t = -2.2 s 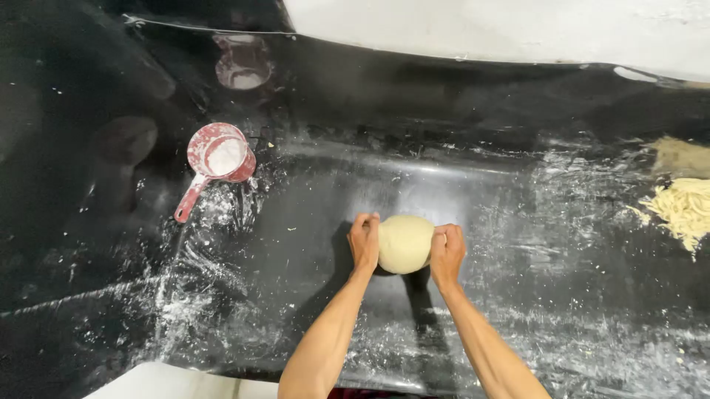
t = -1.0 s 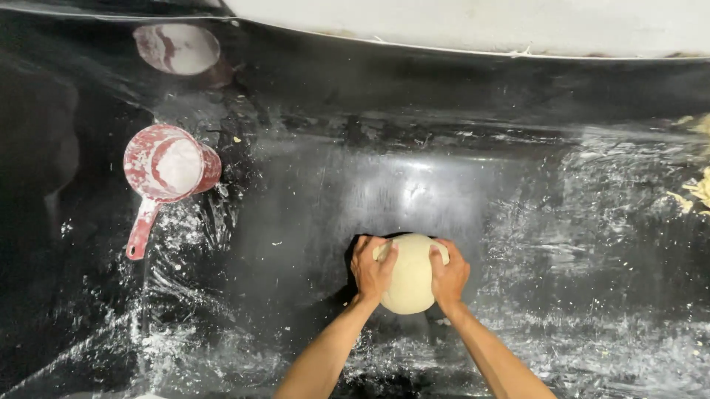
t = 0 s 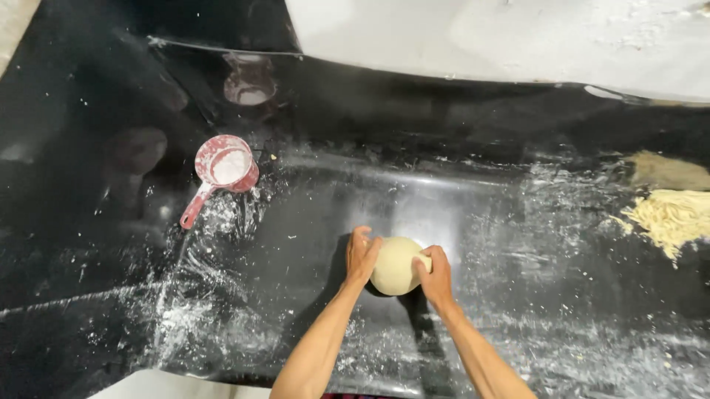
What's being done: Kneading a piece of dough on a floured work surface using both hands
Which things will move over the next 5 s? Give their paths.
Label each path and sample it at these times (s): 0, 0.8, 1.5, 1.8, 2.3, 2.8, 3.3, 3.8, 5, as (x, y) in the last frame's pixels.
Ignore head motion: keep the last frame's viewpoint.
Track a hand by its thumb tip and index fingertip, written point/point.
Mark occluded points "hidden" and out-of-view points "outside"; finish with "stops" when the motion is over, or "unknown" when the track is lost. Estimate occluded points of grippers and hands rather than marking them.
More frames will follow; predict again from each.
pale yellow lump of dough: (396, 266) (389, 278) (396, 259) (396, 256) (398, 268) (394, 274) (388, 280) (389, 264) (389, 270)
left hand: (378, 238)/(369, 230) (397, 265)/(381, 249) (395, 225)/(383, 231) (391, 219)/(381, 228) (394, 233)/(381, 244) (392, 249)/(379, 234) (398, 272)/(376, 249) (393, 238)/(381, 233) (377, 253)/(371, 240)
right hand: (416, 258)/(422, 254) (396, 264)/(404, 253) (410, 230)/(410, 238) (413, 223)/(415, 236) (425, 241)/(425, 255) (411, 273)/(423, 259) (398, 265)/(406, 259) (409, 242)/(408, 243) (415, 252)/(413, 248)

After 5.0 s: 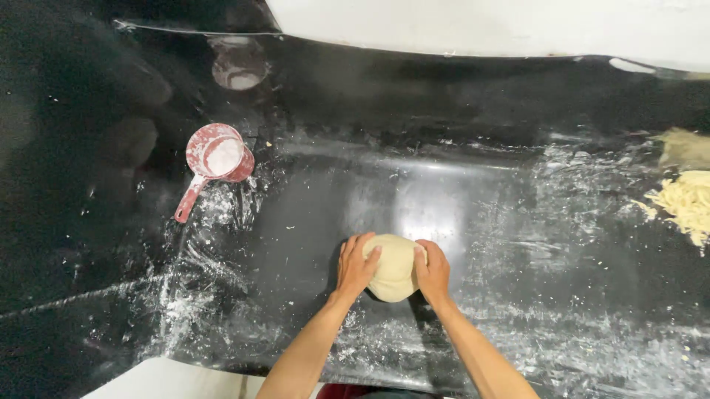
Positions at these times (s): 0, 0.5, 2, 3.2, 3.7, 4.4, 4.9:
pale yellow lump of dough: (392, 267) (409, 287) (453, 248) (466, 222) (443, 263) (413, 302) (423, 274)
left hand: (378, 250)/(373, 235) (394, 290)/(396, 258) (472, 206)/(468, 203) (491, 182)/(479, 190) (422, 265)/(406, 238) (411, 344)/(416, 274) (438, 279)/(424, 240)
right hand: (419, 248)/(417, 243) (446, 258)/(445, 252) (491, 210)/(484, 208) (505, 177)/(493, 177) (419, 238)/(426, 230) (428, 282)/(438, 275) (453, 230)/(441, 241)

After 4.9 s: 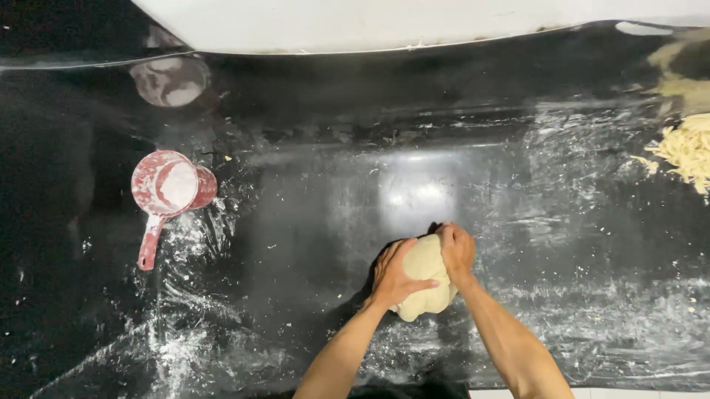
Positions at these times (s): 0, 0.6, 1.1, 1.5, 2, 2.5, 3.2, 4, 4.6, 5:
pale yellow lump of dough: (422, 277) (429, 268) (420, 287) (422, 265) (425, 251) (426, 238) (422, 273) (413, 253) (419, 224) (421, 212)
left hand: (438, 286)/(417, 241) (436, 251)/(406, 243) (428, 281)/(393, 253) (417, 231)/(401, 217) (411, 200)/(407, 206) (421, 192)/(413, 200) (410, 243)/(403, 227) (421, 230)/(416, 211) (427, 172)/(419, 187) (424, 153)/(418, 165)
right hand: (447, 223)/(435, 234) (434, 203)/(433, 214) (423, 286)/(452, 267) (433, 238)/(448, 231) (451, 212)/(446, 215) (453, 195)/(451, 207) (446, 246)/(449, 245) (429, 234)/(439, 219) (442, 183)/(435, 185) (446, 171)/(441, 179)

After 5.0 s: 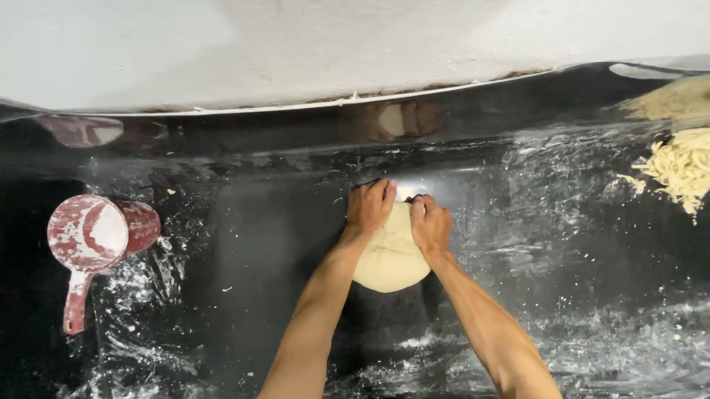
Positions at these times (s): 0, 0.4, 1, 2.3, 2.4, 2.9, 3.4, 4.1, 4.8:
pale yellow lump of dough: (393, 247) (390, 288) (386, 329) (410, 265) (408, 275) (407, 324) (395, 307) (406, 295) (397, 309)
left hand: (394, 183)/(388, 194) (392, 242)/(390, 224) (409, 324)/(399, 291) (442, 210)/(441, 197) (438, 229)/(433, 209) (386, 297)/(365, 279) (363, 292)/(355, 297) (362, 279)/(362, 286) (362, 271)/(345, 262)
right hand: (419, 201)/(414, 207) (430, 264)/(424, 252) (420, 326)/(431, 300) (441, 212)/(439, 215) (437, 228)/(436, 235) (427, 329)/(445, 302) (407, 300)/(436, 293) (439, 255)/(442, 263) (438, 318)/(434, 315)

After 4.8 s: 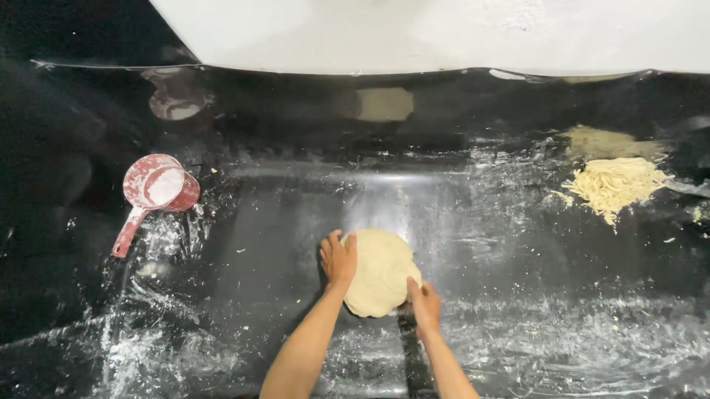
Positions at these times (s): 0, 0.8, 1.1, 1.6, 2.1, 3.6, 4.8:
left hand: (353, 236)/(340, 233) (347, 242)/(343, 249) (347, 238)/(344, 247) (346, 235)/(346, 242) (365, 235)/(348, 231) (361, 237)/(353, 235) (356, 242)/(347, 251)
right hand: (410, 280)/(408, 282) (396, 220)/(398, 230) (398, 218)/(398, 230) (422, 231)/(417, 239) (409, 248)/(413, 246) (385, 203)/(391, 222) (378, 231)/(385, 241)

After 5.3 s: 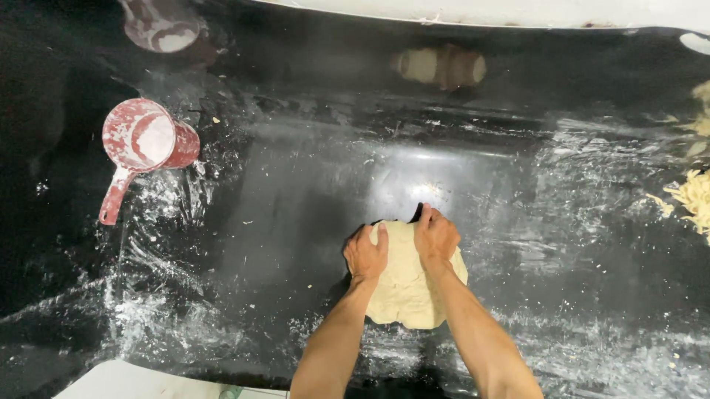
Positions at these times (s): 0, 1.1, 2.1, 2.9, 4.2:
pale yellow lump of dough: (408, 275) (423, 281) (415, 267) (418, 288) (431, 277)
left hand: (384, 226)/(376, 234) (405, 249)/(384, 237) (406, 221)/(397, 222) (383, 249)/(366, 244) (429, 224)/(422, 217)
right hand: (427, 206)/(423, 223) (413, 218)/(417, 216) (427, 195)/(425, 204) (404, 235)/(410, 233) (484, 236)/(481, 242)

